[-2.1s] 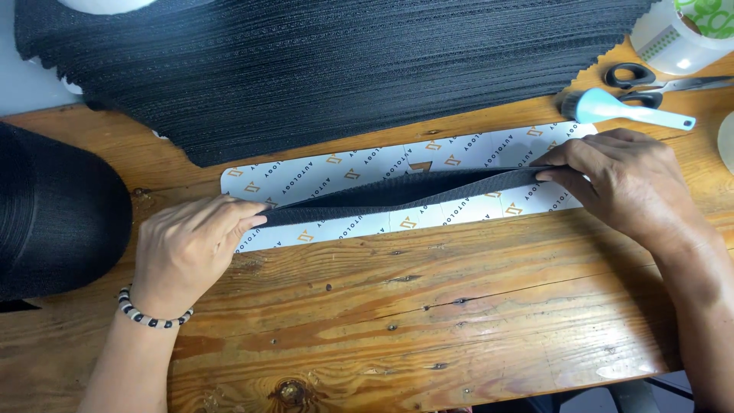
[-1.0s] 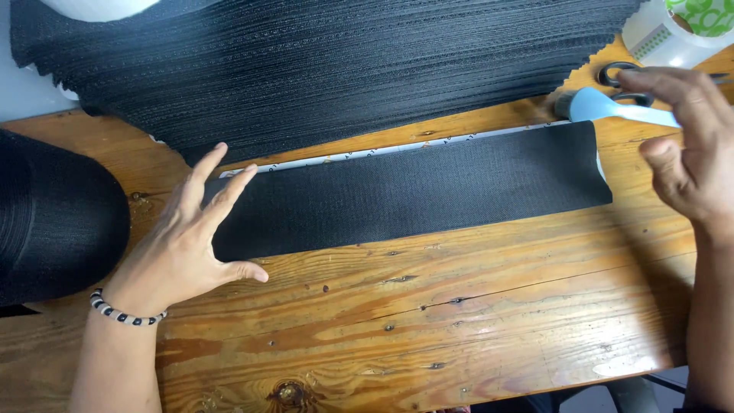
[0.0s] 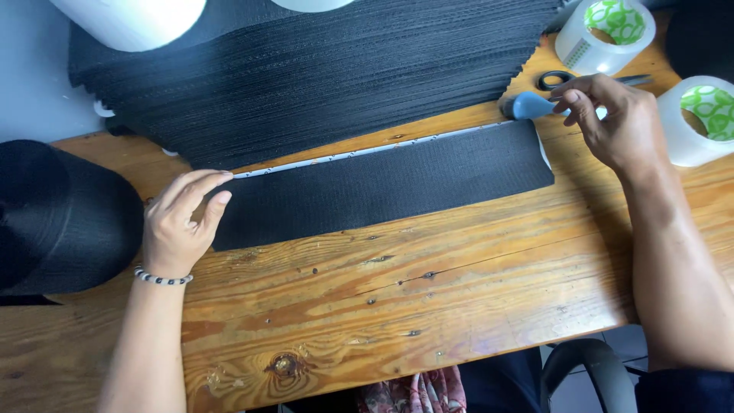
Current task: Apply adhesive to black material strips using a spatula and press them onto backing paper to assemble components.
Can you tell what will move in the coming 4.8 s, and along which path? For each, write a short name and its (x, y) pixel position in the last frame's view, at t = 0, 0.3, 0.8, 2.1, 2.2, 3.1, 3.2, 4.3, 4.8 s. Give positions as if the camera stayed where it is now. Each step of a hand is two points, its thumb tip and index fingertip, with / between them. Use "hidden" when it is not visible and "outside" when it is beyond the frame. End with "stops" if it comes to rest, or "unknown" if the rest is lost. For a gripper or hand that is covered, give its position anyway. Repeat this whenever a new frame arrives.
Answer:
black fabric strip: (382, 186) (382, 186) (382, 186) (382, 186) (382, 186) (383, 186) (384, 188) (387, 170) (390, 169)
wide white plastic film roll: hidden outside outside (639, 107) (571, 213) (516, 279) stops
left hand: (224, 191)/(228, 177) (205, 182)/(214, 174) (200, 185)/(206, 176) (206, 201)/(199, 158) (204, 203)/(200, 160) (215, 206)/(218, 180) (214, 203)/(226, 198) (208, 196)/(206, 181) (217, 193)/(213, 189)
right hand: (567, 89)/(558, 94) (589, 78)/(577, 82) (586, 83)/(581, 79) (645, 253)/(677, 144) (599, 293)/(614, 196) (546, 153)/(529, 136) (541, 147)/(522, 151) (566, 133)/(575, 121) (561, 128)/(568, 120)

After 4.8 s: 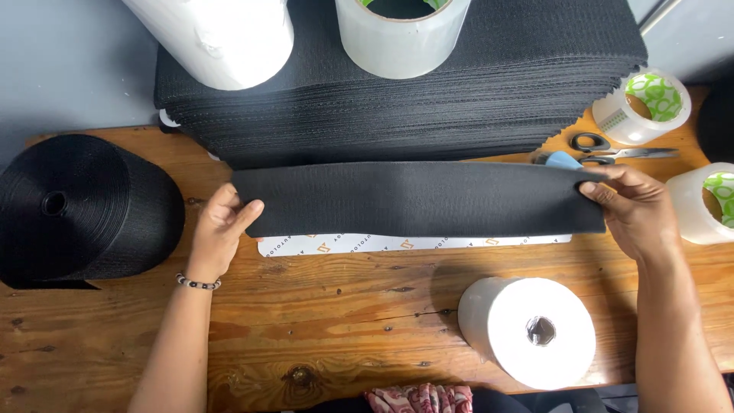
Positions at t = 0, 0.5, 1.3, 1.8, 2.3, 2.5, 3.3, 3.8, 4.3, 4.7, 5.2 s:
black fabric strip: (417, 200) (415, 206) (417, 193) (407, 195) (401, 201) (401, 203) (402, 211) (403, 211) (405, 208) (402, 197) (403, 201)
left hand: (258, 205)/(254, 200) (251, 208)/(250, 197) (274, 229)/(263, 184) (268, 205)/(255, 188) (253, 193)/(246, 194) (255, 192)/(248, 196) (264, 201)/(256, 197) (261, 210)/(251, 194) (267, 227)/(263, 187) (268, 226)/(282, 208) (295, 231)/(284, 188)
right hand: (586, 190)/(593, 185) (576, 194)/(574, 178) (604, 202)/(586, 170) (552, 239)/(558, 170) (537, 245)/(532, 187) (540, 241)/(534, 187) (537, 236)/(543, 229) (530, 247)/(538, 220) (542, 224)/(537, 186) (541, 208)/(537, 185) (532, 211)/(531, 183)

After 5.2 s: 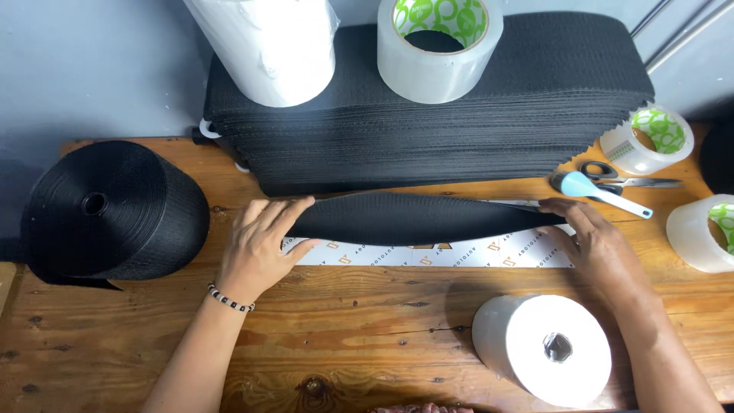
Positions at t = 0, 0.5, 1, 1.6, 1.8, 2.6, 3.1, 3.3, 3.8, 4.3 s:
black fabric strip: (417, 218) (427, 228) (438, 226) (439, 229) (437, 229) (443, 233) stops
left hand: (316, 241)/(308, 199) (328, 241)/(320, 221) (343, 237)/(347, 221) (354, 241)/(355, 226) (351, 238)/(350, 222) (358, 236)/(352, 226) (358, 234)/(349, 231) (357, 235)/(350, 231) (359, 236)/(351, 233) (352, 247)/(349, 224)
right hand: (544, 232)/(543, 205) (530, 231)/(532, 214) (522, 233)/(517, 215) (525, 230)/(519, 217) (514, 239)/(515, 215) (520, 235)/(530, 227) (525, 233)/(531, 229) (522, 232)/(531, 229) (526, 234)/(533, 232) (527, 240)/(530, 222)

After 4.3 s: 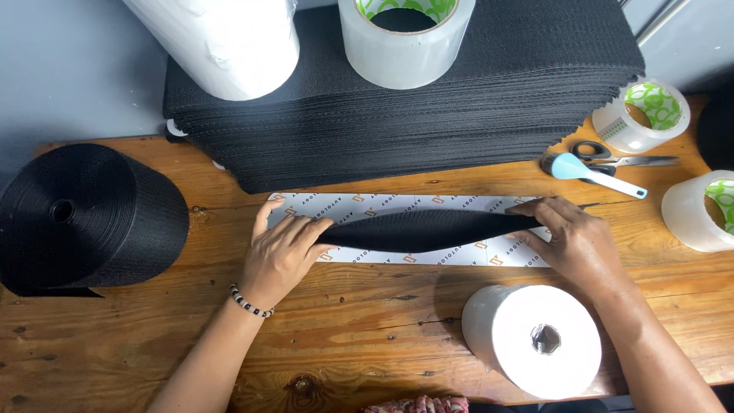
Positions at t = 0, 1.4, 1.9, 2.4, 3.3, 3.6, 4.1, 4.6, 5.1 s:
black fabric strip: (422, 229) (419, 221) (418, 220) (413, 206) (415, 223) stops
clear tape roll with green core: (406, 36) (406, 36) (406, 36) (406, 36) (406, 36) (406, 36) (410, 13) (341, 311) (344, 329)
left hand: (335, 244)/(329, 221) (317, 236)/(306, 222) (310, 228)/(302, 223) (292, 253)/(290, 189) (334, 216)/(325, 168) (412, 125)/(369, 36) (440, 100)/(388, 60) (334, 369)/(315, 338) (309, 366)/(325, 300)
right hand: (515, 229)/(518, 210) (537, 227)/(538, 220) (531, 229)/(539, 217) (534, 242)/(541, 215) (558, 209)/(563, 205) (557, 207)/(561, 206) (554, 210)/(557, 207) (552, 214)/(555, 211) (547, 216)/(549, 212)

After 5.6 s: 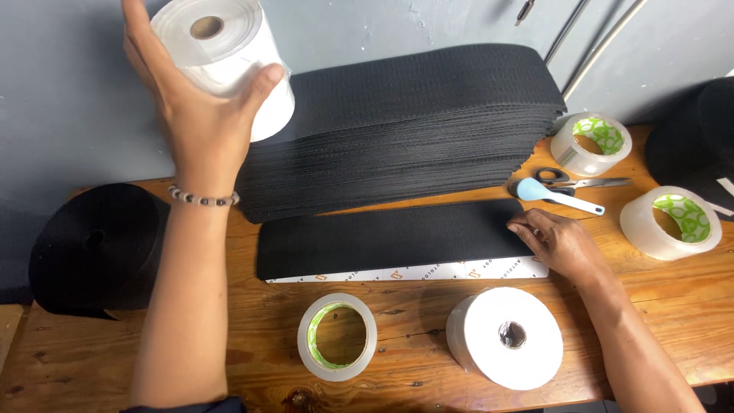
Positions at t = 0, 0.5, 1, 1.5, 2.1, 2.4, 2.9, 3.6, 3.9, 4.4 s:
black fabric strip: (392, 239) (392, 239) (392, 239) (392, 239) (394, 237) (399, 235) (428, 173) (382, 88) (379, 89) (376, 94)
narrower white plastic film roll: (225, 67) (182, 47) (207, 298) (205, 315) stops
left hand: (278, 65)/outside (222, 60)/(31, 0) (233, 335)/(113, 291) (224, 355)/(115, 313) (310, 275)/(324, 243) (304, 263)/(314, 251) (236, 202)/(245, 191) (213, 141)/(256, 114) (242, 145)/(254, 117) (246, 142)/(248, 106)
right hand: (515, 229)/(516, 226) (513, 230)/(514, 226) (511, 235)/(512, 225) (502, 269)/(493, 219) (513, 249)/(503, 235) (522, 233)/(518, 226) (628, 197)/(624, 181) (548, 106)/(542, 100) (544, 96)/(541, 100) (539, 228)/(529, 191)

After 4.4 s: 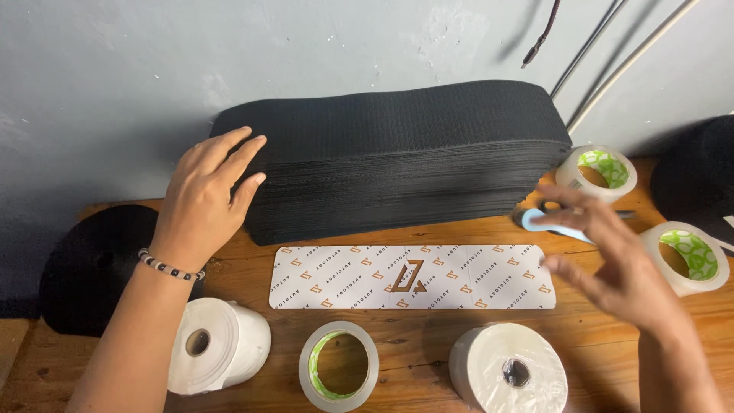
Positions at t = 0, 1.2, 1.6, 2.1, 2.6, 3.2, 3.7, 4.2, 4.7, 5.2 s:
wide white plastic film roll: (508, 371) (594, 176) (521, 73) (525, 79) stops
clear tape roll with green core: (338, 365) (338, 365) (338, 365) (341, 361) (314, 247) (385, 111) stops
narrower white plastic film roll: (216, 345) (216, 345) (216, 345) (216, 345) (216, 345) (216, 345) (216, 345) (213, 346) (153, 207) (257, 98)
left hand: (258, 173)/(262, 139) (335, 410)/(323, 352) (334, 390)/(328, 343) (351, 403)/(326, 335) (346, 312)/(271, 213) (413, 144)/(367, 71) (269, 339)/(234, 268) (252, 352)/(156, 351) (229, 240)/(36, 208) (290, 111)/(192, 54)
right hand: (544, 266)/(534, 229) (588, 262)/(643, 182) (504, 85)/(544, 45) (509, 181)/(527, 148) (429, 294)/(420, 257) (427, 294)/(426, 263) (431, 294)/(420, 256) stops

